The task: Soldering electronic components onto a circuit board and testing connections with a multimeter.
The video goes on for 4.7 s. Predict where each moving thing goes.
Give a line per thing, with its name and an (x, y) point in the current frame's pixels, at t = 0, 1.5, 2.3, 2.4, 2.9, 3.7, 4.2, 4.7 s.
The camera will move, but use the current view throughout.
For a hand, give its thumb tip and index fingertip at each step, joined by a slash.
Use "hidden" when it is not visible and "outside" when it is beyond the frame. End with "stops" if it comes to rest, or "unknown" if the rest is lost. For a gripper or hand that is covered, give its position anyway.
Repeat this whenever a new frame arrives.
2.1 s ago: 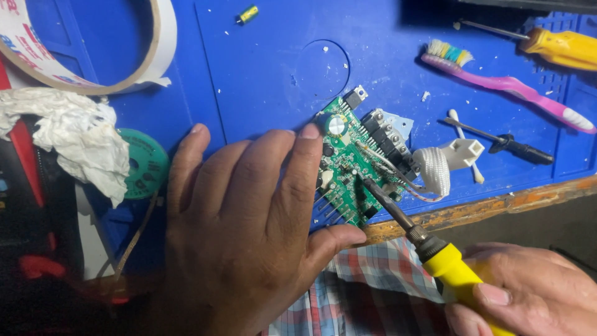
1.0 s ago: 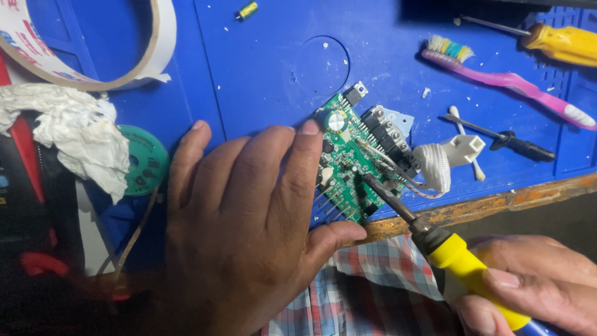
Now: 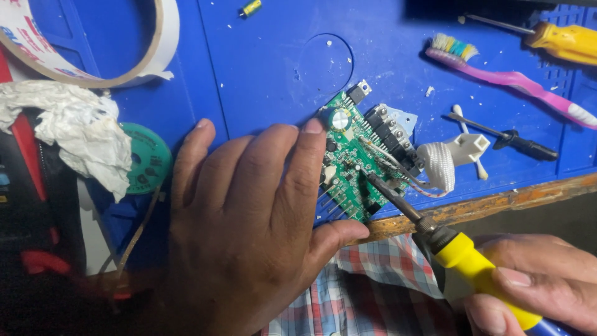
right hand: (482, 306)/(495, 263) (480, 301)/(497, 265) (484, 301)/(499, 265) (481, 301)/(497, 266) (488, 301)/(500, 265) stops

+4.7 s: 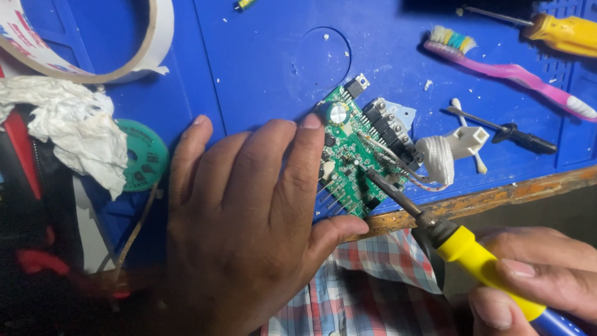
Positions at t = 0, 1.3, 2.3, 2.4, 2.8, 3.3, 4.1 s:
yellow and blue soldering iron: (468, 252) (454, 267) (454, 266) (454, 266) (452, 265) (530, 298) hidden
left hand: (378, 226)/(312, 124) (373, 231)/(312, 123) (371, 232)/(315, 123) (371, 232)/(316, 122) (370, 234)/(314, 121) (367, 237)/(317, 126) (390, 244)/(321, 132)
right hand: (491, 293)/(505, 261) (462, 305)/(484, 269) (467, 307)/(492, 265) (471, 309)/(493, 268) (471, 307)/(490, 267) (547, 318)/outside unknown

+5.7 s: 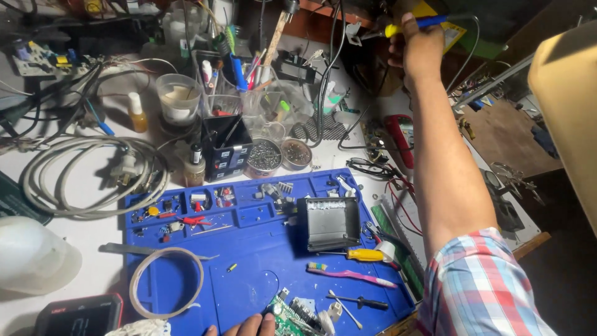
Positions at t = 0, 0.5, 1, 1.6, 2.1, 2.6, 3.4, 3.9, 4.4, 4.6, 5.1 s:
red multimeter probe: hidden hidden (414, 190) (414, 190) (414, 190) (449, 188) outside outside outside outside outside
right hand: (409, 14)/(405, 25) (364, 65)/(362, 72) unknown

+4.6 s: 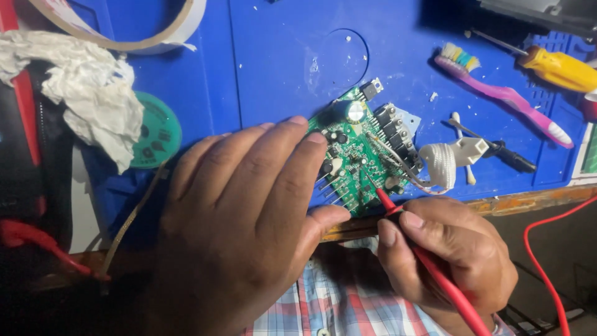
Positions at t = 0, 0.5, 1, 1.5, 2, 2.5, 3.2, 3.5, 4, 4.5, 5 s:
red multimeter probe: (427, 259) (420, 257) (419, 259) (421, 259) (421, 257) (427, 261) (372, 270) (360, 271) (376, 274) (591, 184) (515, 105)
left hand: (364, 196)/(316, 145) (363, 198)/(317, 142) (361, 200)/(317, 140) (356, 203)/(318, 138) (360, 204)/(318, 138) (363, 198)/(314, 140) (334, 193)/(311, 133) (326, 189)/(311, 130) (325, 198)/(309, 130) (354, 201)/(313, 138) (363, 200)/(323, 139)
right hand: (384, 224)/(416, 222) (378, 222)/(406, 222) (380, 221)/(405, 220) (381, 221)/(403, 218) (384, 224)/(407, 215) (393, 237)/(410, 214) (353, 226)/(371, 222) (339, 225)/(360, 223) (358, 229)/(370, 225) (568, 160)/(569, 170) (480, 116)/(488, 104)

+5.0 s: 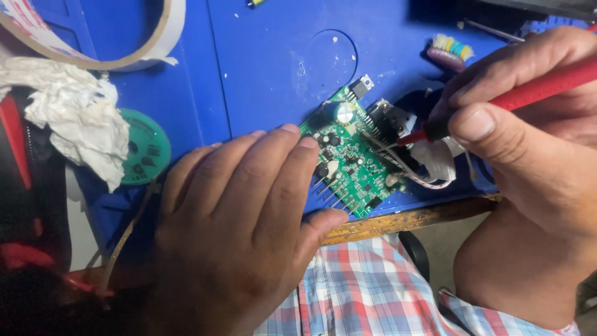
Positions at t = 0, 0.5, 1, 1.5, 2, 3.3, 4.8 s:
red multimeter probe: (508, 100) (485, 104) (485, 106) (484, 97) (480, 110) (489, 108) (491, 115)
right hand: (472, 113)/(480, 100) (432, 118)/(453, 97) (436, 121)/(453, 99) (436, 112)/(452, 101) (437, 129)/(447, 100) (447, 127)/(462, 101) (442, 128)/(455, 109)

